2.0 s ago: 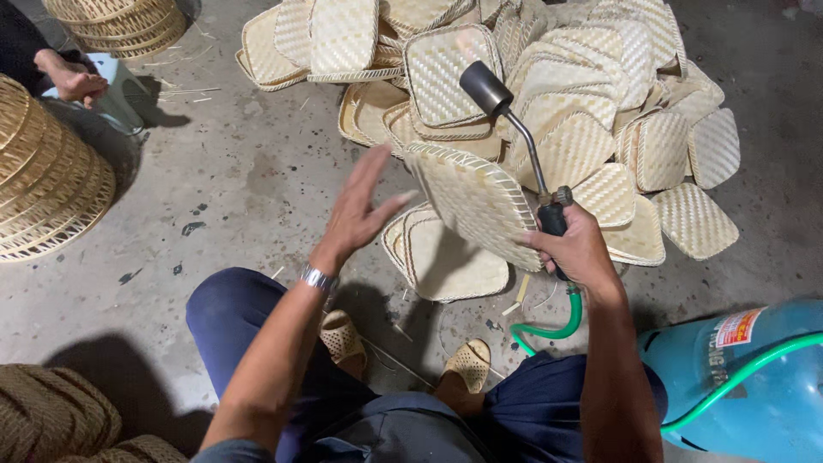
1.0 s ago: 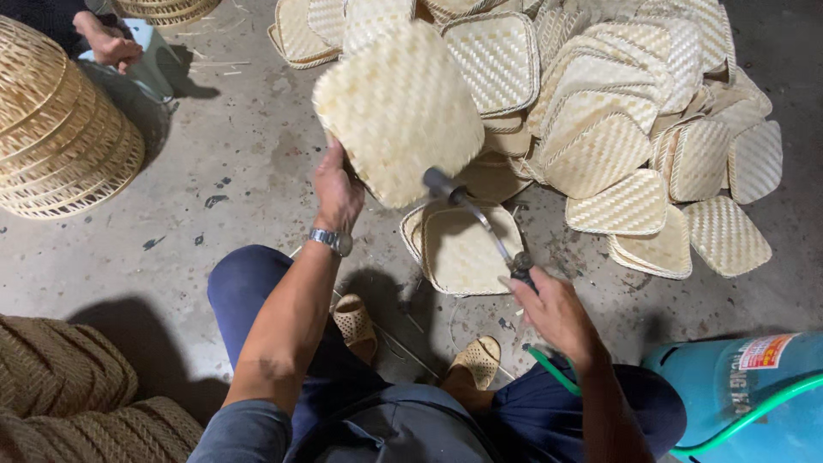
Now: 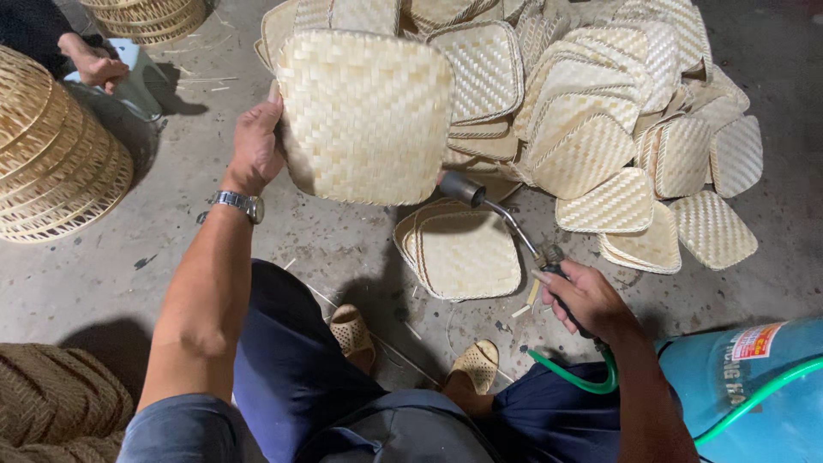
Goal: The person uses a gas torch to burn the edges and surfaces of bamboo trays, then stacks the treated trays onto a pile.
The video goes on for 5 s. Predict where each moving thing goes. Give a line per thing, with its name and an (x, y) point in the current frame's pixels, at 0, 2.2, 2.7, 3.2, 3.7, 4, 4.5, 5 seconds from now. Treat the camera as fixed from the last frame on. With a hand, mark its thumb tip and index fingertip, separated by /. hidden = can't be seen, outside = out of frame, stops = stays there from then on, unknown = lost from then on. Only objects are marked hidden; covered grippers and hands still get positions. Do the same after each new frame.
gas torch with green hose: (525, 239) hidden hidden hidden (538, 185) (553, 203) (550, 206) (539, 206)
square woven bamboo tray: (364, 118) outside outside outside outside hidden hidden hidden
square woven bamboo tray: (469, 255) (469, 255) (469, 255) (469, 255) (469, 255) (469, 255) (450, 258) (441, 261)
left hand: (275, 96)/(293, 100) outside outside outside (405, 266)/(396, 249) (416, 279)/(404, 279) (416, 273)/(403, 270) (407, 278)/(396, 274)

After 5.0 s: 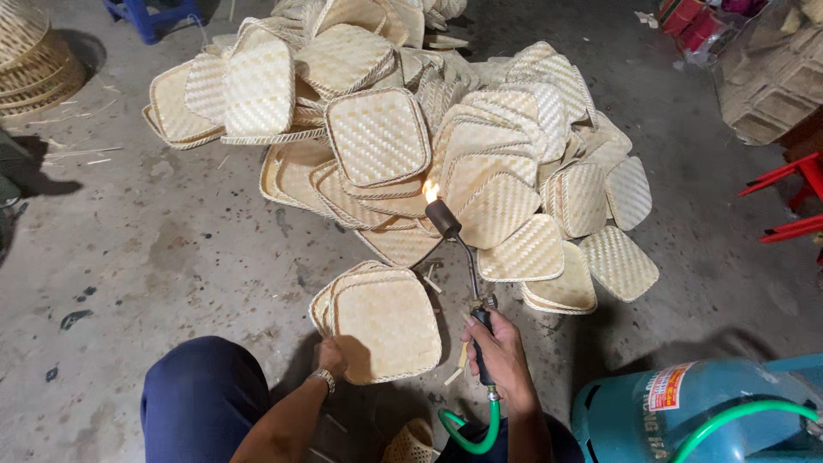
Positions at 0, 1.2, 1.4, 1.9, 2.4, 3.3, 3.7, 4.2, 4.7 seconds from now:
gas torch with green hose: (472, 273) (402, 304) (403, 301) (444, 298) (453, 301) (451, 293) (462, 304) (442, 312) (472, 268)
square woven bamboo tray: (385, 327) (346, 280) (337, 287) (314, 281) (305, 285) (322, 260) (304, 234) (314, 232) (350, 263)
left hand: (352, 345)/(340, 342) (302, 289)/(303, 273) (288, 293)/(294, 273) (256, 279)/(267, 258) (237, 274)/(250, 254) (268, 274)/(271, 261) (253, 263)/(255, 248) (265, 264)/(269, 251) (309, 307)/(313, 298)
right hand: (470, 321)/(468, 325) (415, 338)/(419, 356) (414, 337)/(420, 357) (457, 332)/(462, 349) (472, 337)/(470, 348) (457, 326)/(460, 341) (475, 339)/(479, 354) (454, 348)/(459, 363) (443, 310)/(453, 319)

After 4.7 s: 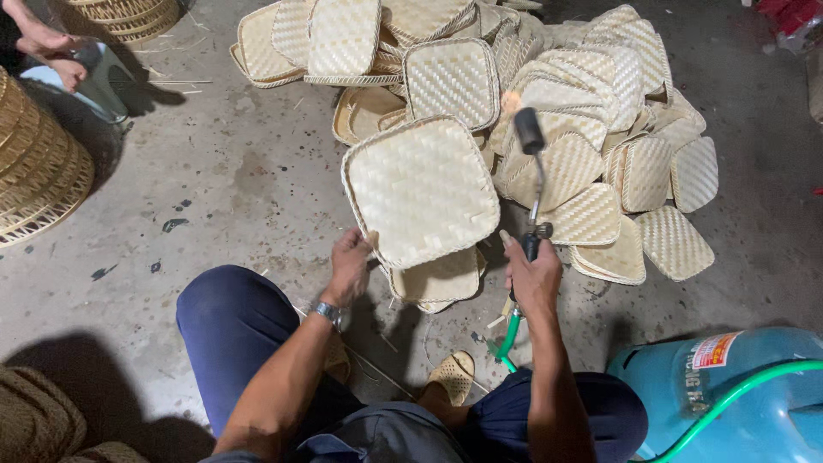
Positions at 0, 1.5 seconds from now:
gas torch with green hose: (536, 203) (461, 256)
square woven bamboo tray: (420, 190) (427, 224)
left hand: (373, 234)/(377, 227) (361, 202)/(371, 202)
right hand: (503, 240)/(511, 251) (479, 286)/(476, 295)

